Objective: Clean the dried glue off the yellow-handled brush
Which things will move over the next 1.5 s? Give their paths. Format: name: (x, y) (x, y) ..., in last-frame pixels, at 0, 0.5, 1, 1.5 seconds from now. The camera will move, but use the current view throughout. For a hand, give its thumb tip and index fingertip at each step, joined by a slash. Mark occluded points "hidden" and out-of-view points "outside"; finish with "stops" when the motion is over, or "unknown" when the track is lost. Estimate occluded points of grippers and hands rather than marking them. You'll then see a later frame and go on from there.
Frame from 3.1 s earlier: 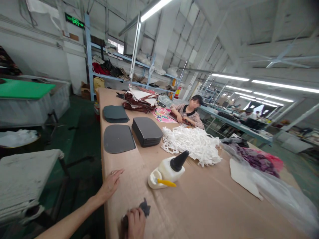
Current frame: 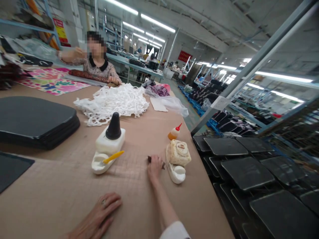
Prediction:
dark crumpled rag: (156, 161) (148, 158) (164, 212) (79, 227)
left hand: (109, 216)/(120, 204) (98, 217)/(112, 201) (95, 223)/(110, 208) outside
right hand: (153, 166)/(149, 164) (145, 161)/(141, 158) (160, 215)/(158, 207) (92, 211)/(94, 205)

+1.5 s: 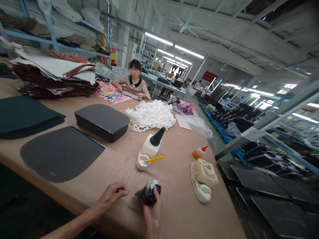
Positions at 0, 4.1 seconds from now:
gray rounded panel: (62, 153) outside
left hand: (127, 192)/(125, 195) outside
right hand: (156, 186)/(155, 184) outside

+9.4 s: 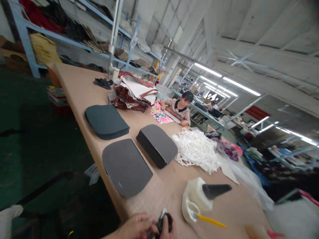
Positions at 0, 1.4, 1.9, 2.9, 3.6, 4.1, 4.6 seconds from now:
dark crumpled rag: (164, 224) outside (181, 236) outside outside outside outside
left hand: (152, 229)/(156, 224) (155, 210)/(161, 197) (158, 211)/(160, 198) outside/(188, 234) unknown
right hand: (167, 214)/(165, 211) (181, 237)/(174, 231) (176, 230)/(172, 225) outside unknown

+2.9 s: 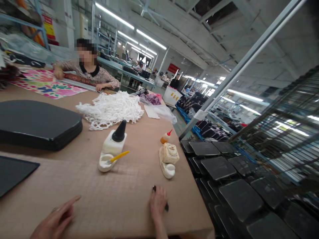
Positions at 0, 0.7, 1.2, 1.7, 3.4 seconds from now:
dark crumpled rag: (160, 199) (111, 211) (55, 224) (105, 228) (173, 187)

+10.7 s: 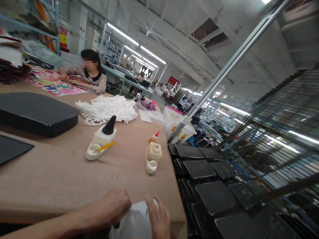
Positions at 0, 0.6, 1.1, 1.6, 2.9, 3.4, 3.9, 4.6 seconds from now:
dark crumpled rag: (100, 202) (153, 167) (153, 166) (153, 162) hidden hidden (151, 163) (152, 161)
white cloth with black writing: (136, 223) (165, 167) (159, 164) (156, 163) hidden hidden (159, 166) (157, 163)
right hand: (140, 234)/(155, 202) (169, 160)/(167, 162) (169, 160)/(169, 158) (161, 160)/(158, 161) unknown

